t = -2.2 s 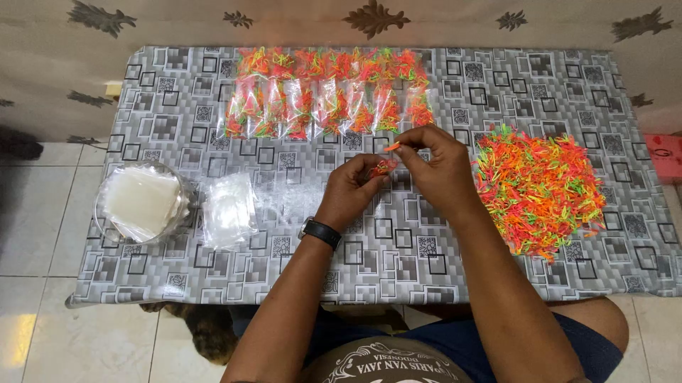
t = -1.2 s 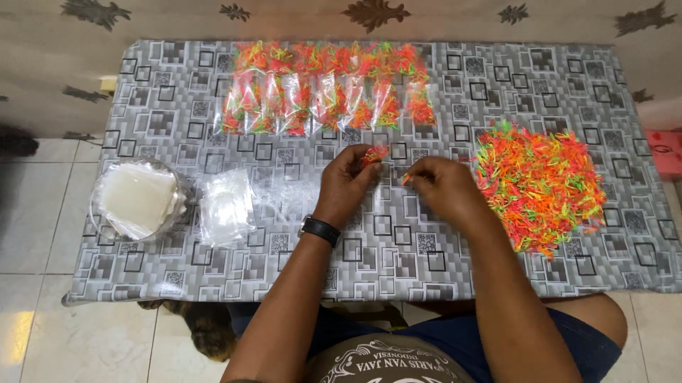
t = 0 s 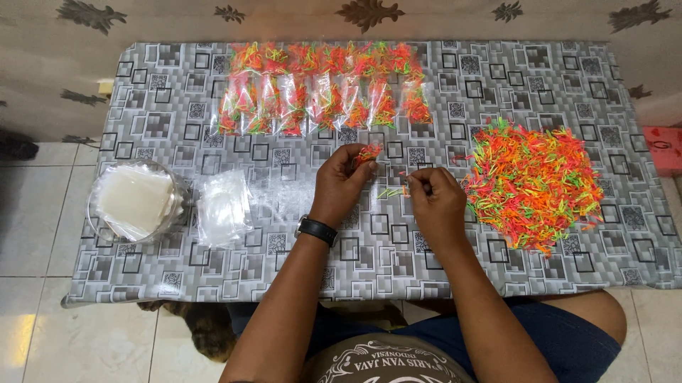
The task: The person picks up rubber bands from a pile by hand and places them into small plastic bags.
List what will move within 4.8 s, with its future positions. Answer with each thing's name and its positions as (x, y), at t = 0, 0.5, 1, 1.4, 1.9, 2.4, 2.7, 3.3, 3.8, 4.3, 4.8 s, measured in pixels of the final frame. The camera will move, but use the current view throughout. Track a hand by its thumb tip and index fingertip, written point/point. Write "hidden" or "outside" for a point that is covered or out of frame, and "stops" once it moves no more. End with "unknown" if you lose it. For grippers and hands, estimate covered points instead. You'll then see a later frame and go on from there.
small clear plastic bag: (368, 154) (367, 155) (370, 155) (371, 161) (372, 165) (374, 167) (373, 167) (369, 163) (365, 159) stops
pinch of green and pink rubber bands: (399, 193) (399, 193) (403, 182) (411, 166) (386, 147) (383, 156) (376, 157) hidden hidden hidden hidden
left hand: (371, 165)/(368, 149) (372, 165)/(369, 151) (372, 166)/(370, 150) (369, 176)/(377, 158) (372, 181)/(379, 163) (373, 182)/(380, 164) (374, 181)/(380, 165) (372, 176)/(375, 158) (369, 172)/(370, 156) stops
right hand: (413, 180)/(412, 181) (418, 180)/(416, 173) (411, 192)/(407, 186) (418, 174)/(419, 164) (386, 149)/(387, 133) (394, 158)/(386, 145) (385, 157)/(377, 144) (415, 141)/(400, 123) (379, 196)/(394, 168) (404, 188)/(403, 184) (408, 198)/(411, 188)

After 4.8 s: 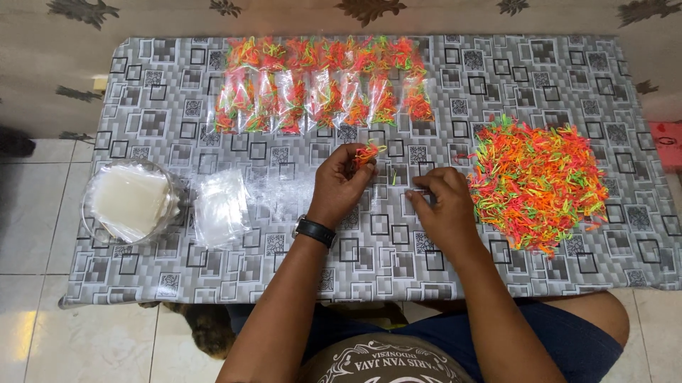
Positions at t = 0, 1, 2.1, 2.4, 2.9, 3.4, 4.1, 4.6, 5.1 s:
green rubber band: (393, 179) (393, 179) (396, 174) (412, 150) (380, 145) (387, 148) hidden hidden hidden
left hand: (368, 168)/(370, 151) (369, 168)/(371, 152) (368, 165)/(369, 150) (371, 167)/(375, 153) (372, 170)/(376, 158) (371, 169)/(377, 157) (368, 153)/(374, 150) stops
right hand: (411, 194)/(415, 184) (426, 195)/(424, 194) (402, 174)/(404, 176) (423, 155)/(419, 163) (395, 144)/(396, 150) (397, 151)/(397, 156) (394, 161)/(402, 131) (399, 191)/(398, 171) (400, 190)/(400, 171)

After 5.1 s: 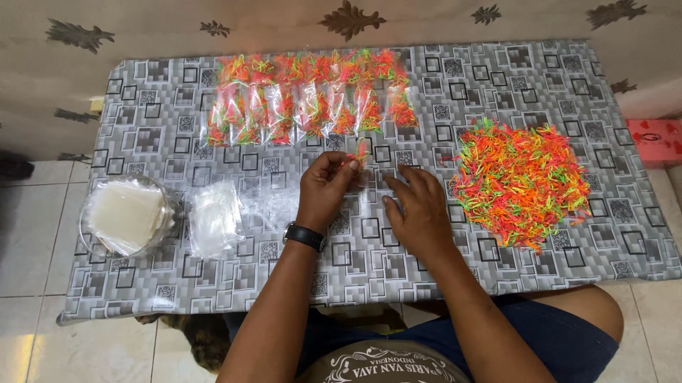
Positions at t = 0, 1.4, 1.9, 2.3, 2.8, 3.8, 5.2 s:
small clear plastic bag: (358, 156) (354, 152) (353, 153) (360, 155) (380, 188) (378, 161) (370, 161)
left hand: (355, 164)/(352, 159) (342, 155)/(348, 155) (348, 158)/(347, 153) (352, 161)/(353, 153) (375, 193)/(377, 178) (379, 173)/(375, 152) (359, 167)/(363, 163)
right hand: (387, 197)/(386, 180) (392, 197)/(391, 183) (391, 198)/(389, 184) (392, 199)/(389, 185) (394, 194)/(395, 179) (385, 156)/(386, 148) (397, 164)/(402, 152)

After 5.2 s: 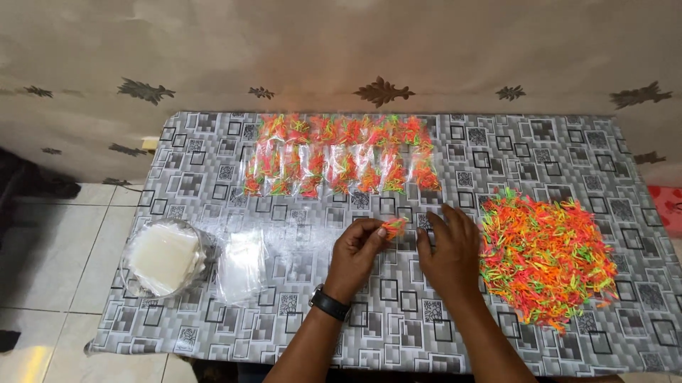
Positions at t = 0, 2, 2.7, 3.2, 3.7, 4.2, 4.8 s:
small clear plastic bag: hidden hidden hidden hidden (244, 264) (338, 270) (401, 257)
right hand: (421, 230)/(426, 217) (432, 229)/(437, 218) (429, 232)/(442, 218) (428, 237)/(450, 219) (425, 240)/(439, 221) (390, 271)/(393, 244) (414, 262)/(410, 262)

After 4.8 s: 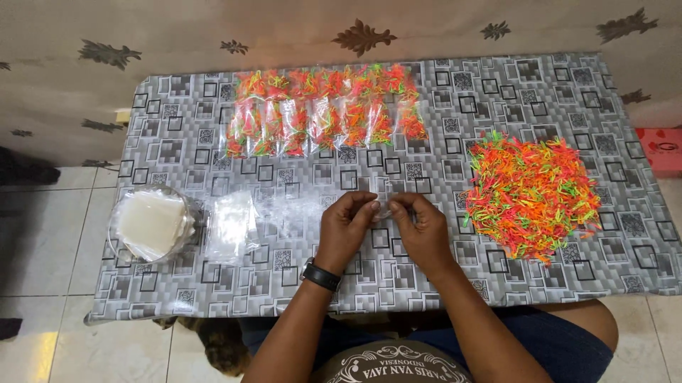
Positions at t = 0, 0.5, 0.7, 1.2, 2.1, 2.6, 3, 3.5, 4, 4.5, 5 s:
small clear plastic bag: (383, 202) (384, 207) (385, 213) (376, 205) (395, 206) (378, 195) (365, 187) (364, 188) (373, 190) (378, 189) (381, 188)
pinch of colorful rubber bands: hidden hidden hidden hidden hidden hidden hidden (523, 178) (501, 175) (394, 169) (391, 177)
left hand: (374, 205)/(375, 196) (376, 207)/(376, 198) (379, 210)/(378, 198) (366, 203)/(370, 177) (402, 222)/(401, 189) (401, 220)/(408, 186) (381, 195)/(363, 164) (378, 199)/(361, 166) (384, 200)/(368, 167) (391, 201)/(373, 168) (391, 202)/(374, 169)
right hand: (394, 205)/(391, 206) (394, 206)/(397, 206) (398, 205)/(400, 207) (385, 221)/(381, 214) (405, 224)/(398, 202) (408, 221)/(397, 202) (481, 226)/(500, 201) (533, 188)/(536, 175) (498, 179)/(501, 170) (401, 173)/(400, 167) (401, 177)/(394, 173)

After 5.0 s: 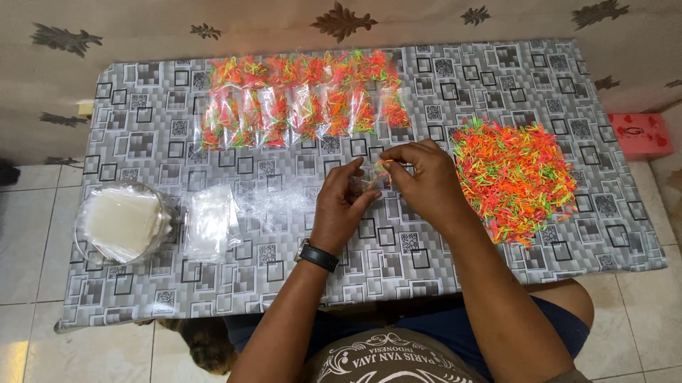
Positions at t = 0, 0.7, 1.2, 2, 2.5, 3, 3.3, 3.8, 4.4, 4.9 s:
small clear plastic bag: (370, 179) (373, 179) (372, 181) (373, 175) (353, 156) (358, 161) stops
pinch of colorful rubber bands: hidden (505, 174) (398, 155) hidden hidden hidden hidden hidden hidden hidden
pinch of colorful rubber bands: hidden hidden hidden hidden hidden (436, 147) (372, 138) hidden hidden hidden
left hand: (380, 192)/(362, 159) (376, 195)/(363, 160) (382, 194)/(363, 161) (379, 191)/(360, 157) (366, 169)/(344, 140) (370, 173)/(351, 141) (372, 176)/(353, 142) (368, 173)/(347, 140) stops
right hand: (391, 167)/(383, 162) (508, 180)/(513, 175) (397, 165)/(400, 156) (405, 158)/(393, 153) (441, 173)/(443, 162) (441, 156)/(443, 148) (381, 145)/(380, 138) (406, 162)/(417, 144) (392, 177)/(388, 163) (434, 176)/(438, 170)

